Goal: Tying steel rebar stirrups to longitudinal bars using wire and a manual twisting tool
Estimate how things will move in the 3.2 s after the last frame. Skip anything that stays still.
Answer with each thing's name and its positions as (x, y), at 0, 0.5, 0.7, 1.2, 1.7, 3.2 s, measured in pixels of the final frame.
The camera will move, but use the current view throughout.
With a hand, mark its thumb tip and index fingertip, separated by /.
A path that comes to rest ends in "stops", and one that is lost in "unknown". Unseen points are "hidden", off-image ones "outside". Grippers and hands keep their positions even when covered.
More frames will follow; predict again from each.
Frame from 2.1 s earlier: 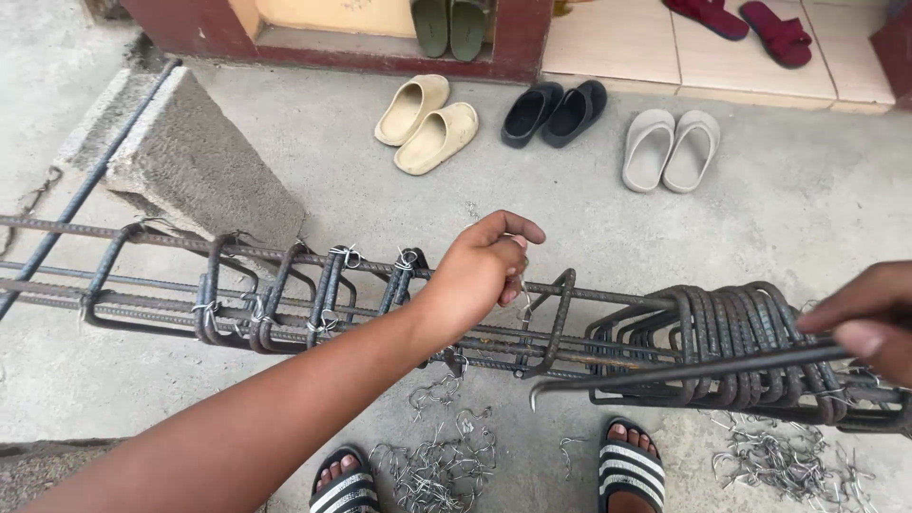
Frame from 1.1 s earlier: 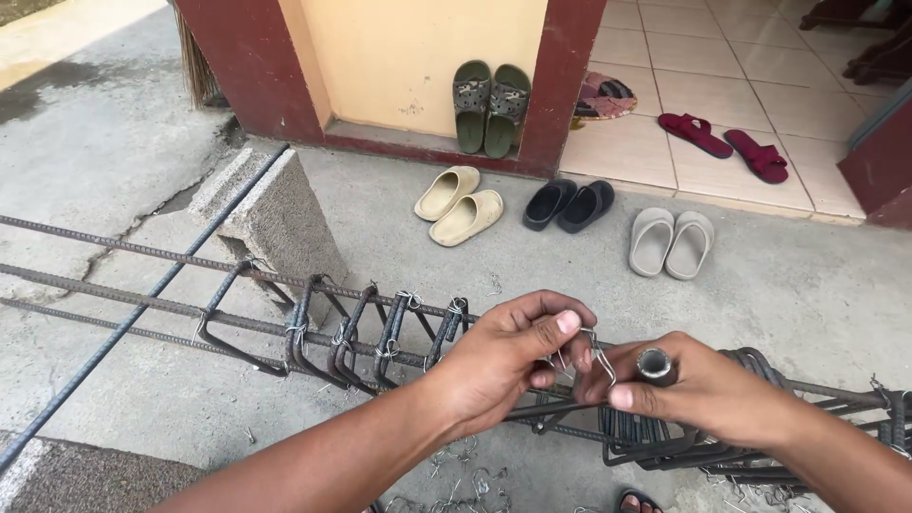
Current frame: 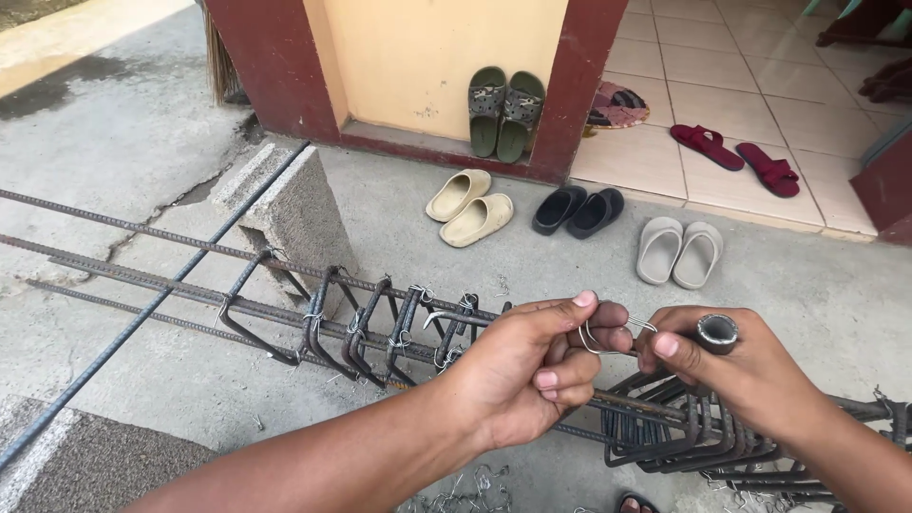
T-handled steel twisting hook: (708, 336) (715, 341) (713, 361) (698, 427) (677, 400) (659, 477)
bent piece of tie wire: (610, 339) (619, 334) (617, 359) (615, 454) (610, 390) (617, 425)
left hand: (586, 302)/(616, 317) (598, 315)/(626, 349) (600, 346)/(617, 390) (625, 442)/(618, 505) (585, 370)/(572, 404) (611, 401)/(590, 477)
right hand: (658, 342)/(648, 369) (670, 344)/(659, 372) (664, 375)/(668, 393) (658, 459)/(689, 471) (640, 411)/(629, 378) (636, 439)/(647, 436)

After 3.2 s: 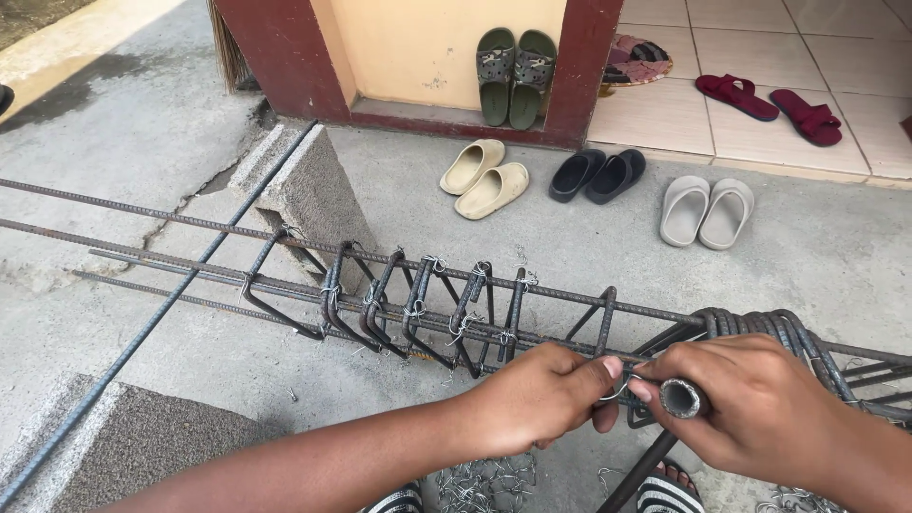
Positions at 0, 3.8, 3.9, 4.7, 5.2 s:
T-handled steel twisting hook: (667, 432) hidden (622, 474) (515, 503) (541, 471)
bent piece of tie wire: (624, 382) hidden hidden hidden (574, 438)
left hand: (617, 359)/(596, 433) (471, 385)/(443, 389) (475, 375)/(448, 379) (465, 355)/(447, 382) (555, 419)/(537, 458)

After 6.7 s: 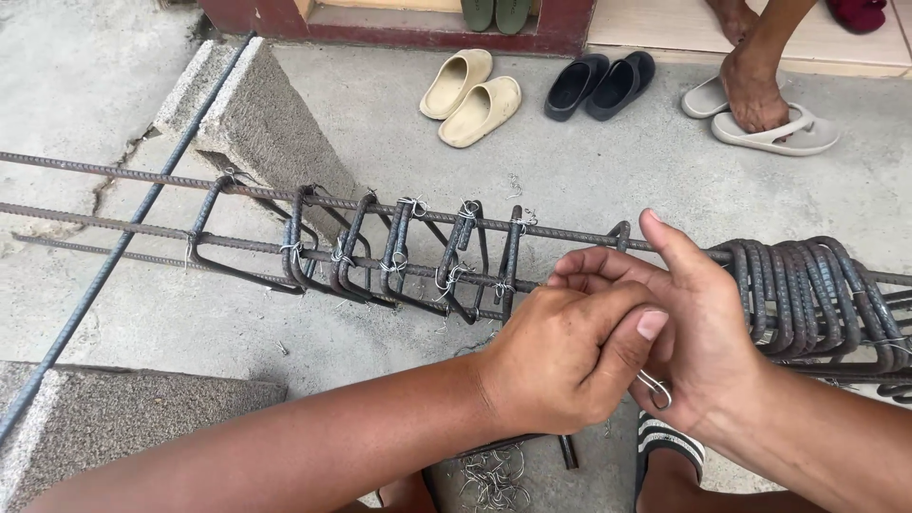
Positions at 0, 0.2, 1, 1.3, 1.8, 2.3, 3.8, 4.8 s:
bent piece of tie wire: (654, 388) (656, 393) (568, 282) (592, 260) (619, 187) (663, 176) (752, 200) (725, 217)
rectangular steel rebar stirrup: (620, 238) (620, 238) (620, 238) (620, 238) (620, 238) (620, 238) (571, 281) (569, 283)
left hand: (648, 323)/(650, 345) (656, 336)/(659, 347) (532, 192)/(563, 233) (569, 195)/(587, 230) (611, 184)/(611, 196) (642, 168)/(651, 181) (563, 332)/(614, 224) (514, 220)/(507, 219)
right hand: (654, 215)/(568, 272) (655, 215)/(565, 271) (571, 321)/(561, 306) (610, 285)/(596, 298) (646, 237)/(635, 210) (720, 207)/(695, 186) (811, 169)/(808, 165) (775, 190)/(773, 189)

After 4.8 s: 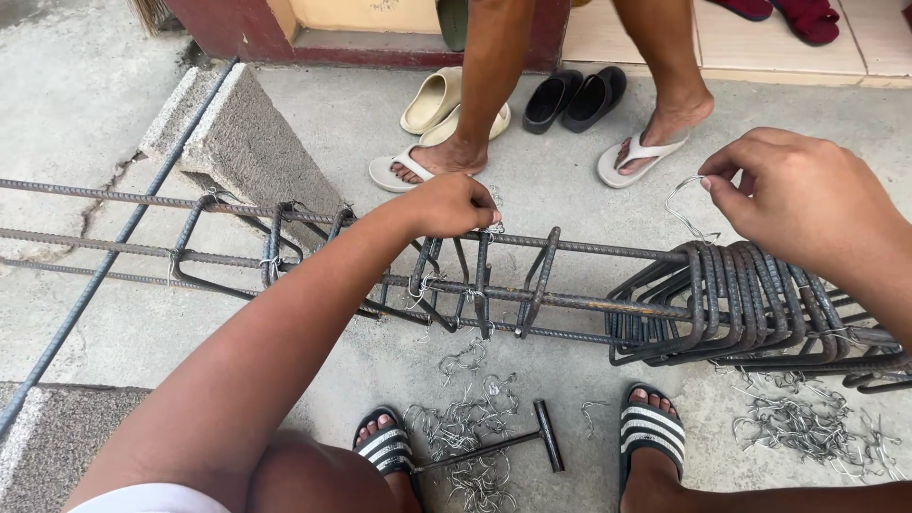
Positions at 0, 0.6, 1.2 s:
bent piece of tie wire: (684, 208) (481, 292) hidden
left hand: (491, 218)/(486, 218) (497, 254)/(470, 285) (407, 252)/(386, 278)
right hand: (726, 182)/(726, 180) (559, 314)/(563, 320) (515, 442)/(514, 460)

